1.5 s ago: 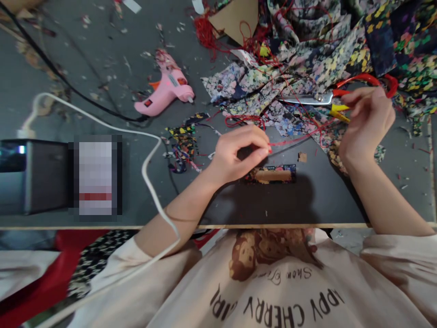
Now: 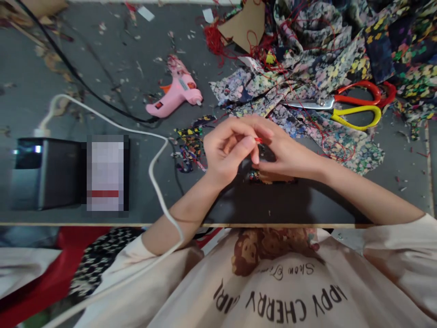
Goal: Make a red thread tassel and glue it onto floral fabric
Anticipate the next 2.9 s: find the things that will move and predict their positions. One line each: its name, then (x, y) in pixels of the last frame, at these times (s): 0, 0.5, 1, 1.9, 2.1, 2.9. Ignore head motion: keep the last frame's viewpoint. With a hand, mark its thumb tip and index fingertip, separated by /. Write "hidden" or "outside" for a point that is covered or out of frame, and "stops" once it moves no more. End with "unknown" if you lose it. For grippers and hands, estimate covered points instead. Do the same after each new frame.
red thread strands: (259, 140) (293, 133) (327, 95) (302, 123) (302, 127) (316, 132)
left hand: (254, 135)/(252, 143) (240, 152)/(237, 158) unknown
right hand: (255, 160)/(240, 141) (347, 94)/(356, 121) (381, 70)/(422, 85) (328, 97)/(360, 118) (357, 94)/(363, 117) (402, 106)/(412, 112)

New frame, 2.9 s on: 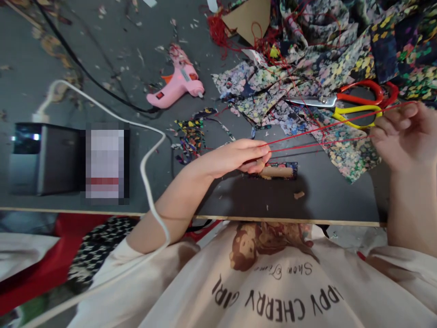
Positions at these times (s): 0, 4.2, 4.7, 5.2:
red thread strands: (318, 130) (355, 163) (359, 166) (350, 159)
right hand: (404, 108)/(413, 114) (295, 142)/(294, 151) (294, 144)/(294, 151) (287, 149)/(287, 155)

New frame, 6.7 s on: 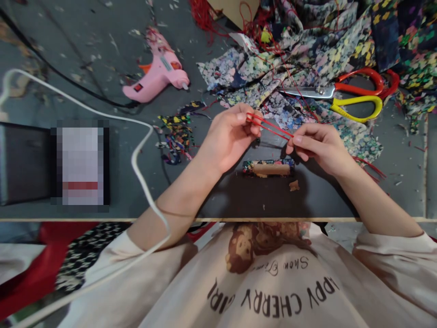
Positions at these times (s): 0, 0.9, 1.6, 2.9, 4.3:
red thread strands: (275, 128) (272, 149) (271, 154) (289, 155) (280, 150)
left hand: (252, 116)/(246, 120) (256, 108)/(254, 124) (274, 117)/(262, 133) (292, 158)/(282, 155) (290, 157)/(278, 155)
right hand: (289, 138)/(292, 148) (272, 154)/(275, 162) (271, 156)/(275, 165) (291, 152)/(285, 157) (287, 150)/(285, 154)

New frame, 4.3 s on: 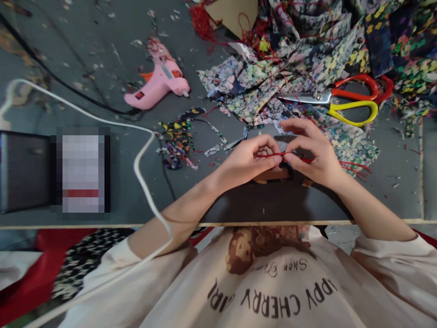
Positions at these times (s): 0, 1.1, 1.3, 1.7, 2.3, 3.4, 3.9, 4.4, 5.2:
red thread strands: (279, 155) (286, 156) (283, 155) (282, 155) (274, 141) (286, 156) (282, 155) (280, 152) (266, 148)
scissors with red and yellow handles: (335, 99) (335, 99) (335, 99) (335, 99) (335, 99) (335, 100) (340, 121) (348, 159) (319, 172)
left hand: (289, 162)/(277, 160) (274, 145)/(268, 152) (273, 143)/(267, 152) (274, 142)/(267, 150) (273, 142)/(268, 150) (268, 137)/(264, 145) (264, 132)/(259, 140) (260, 127)/(255, 138) (259, 129)/(256, 140)
right hand: (285, 154)/(283, 158) (299, 130)/(295, 120) (297, 135)/(294, 122) (292, 127)/(289, 114) (264, 133)/(256, 126) (353, 113)/(347, 91) unknown

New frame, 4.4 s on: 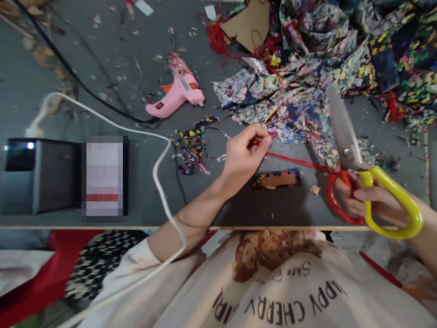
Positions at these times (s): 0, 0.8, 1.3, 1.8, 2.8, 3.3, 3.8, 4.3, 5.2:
red thread strands: (290, 159) (276, 155) (277, 155) (291, 160) (284, 149) (283, 153) (283, 151) (285, 149) (287, 154)
scissors with red and yellow handles: (356, 169) (329, 180) (334, 183) (369, 158) (366, 124) stops
left hand: (271, 136)/(267, 145) (270, 138)/(267, 148) (272, 139)/(269, 150) (274, 139)/(268, 149) (283, 151)/(277, 157) (282, 155)/(278, 162) (280, 152)/(276, 158) (281, 153)/(276, 159) (283, 157)/(277, 163)
right hand: (354, 185)/(342, 195) (352, 163)/(322, 201) (351, 169)/(332, 209) (354, 163)/(354, 166) (282, 152)/(280, 152) (281, 151)/(283, 154) (284, 153)/(283, 158) (293, 143)/(290, 153) (291, 150)/(287, 154)

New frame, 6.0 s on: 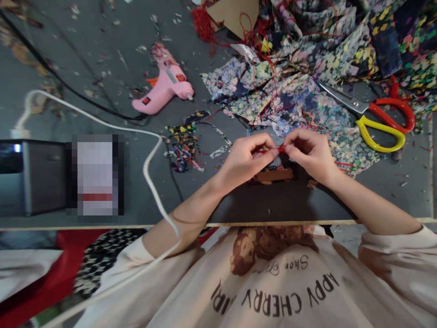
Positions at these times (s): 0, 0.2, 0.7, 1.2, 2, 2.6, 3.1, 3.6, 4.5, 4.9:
red thread strands: (282, 149) (282, 148) (279, 149) (282, 144) (268, 129) (255, 125) (252, 126) (251, 126) (249, 123) (254, 124)
left hand: (279, 151)/(273, 158) (280, 151)/(272, 158) (283, 154)/(273, 158) (281, 146)/(273, 155) (228, 111)/(233, 118) (194, 88)/(226, 117) (177, 93)/(192, 104) (172, 91)/(191, 100) (190, 92)/(201, 88) (207, 104)/(200, 113)
right hand: (286, 148)/(284, 151) (286, 146)/(282, 147) (281, 152)/(274, 152) (289, 141)/(284, 145) (287, 135)/(291, 143) (287, 136)/(292, 143) (286, 138)/(290, 144) (286, 138)/(290, 144) (288, 139)/(294, 145) (295, 137)/(302, 141)

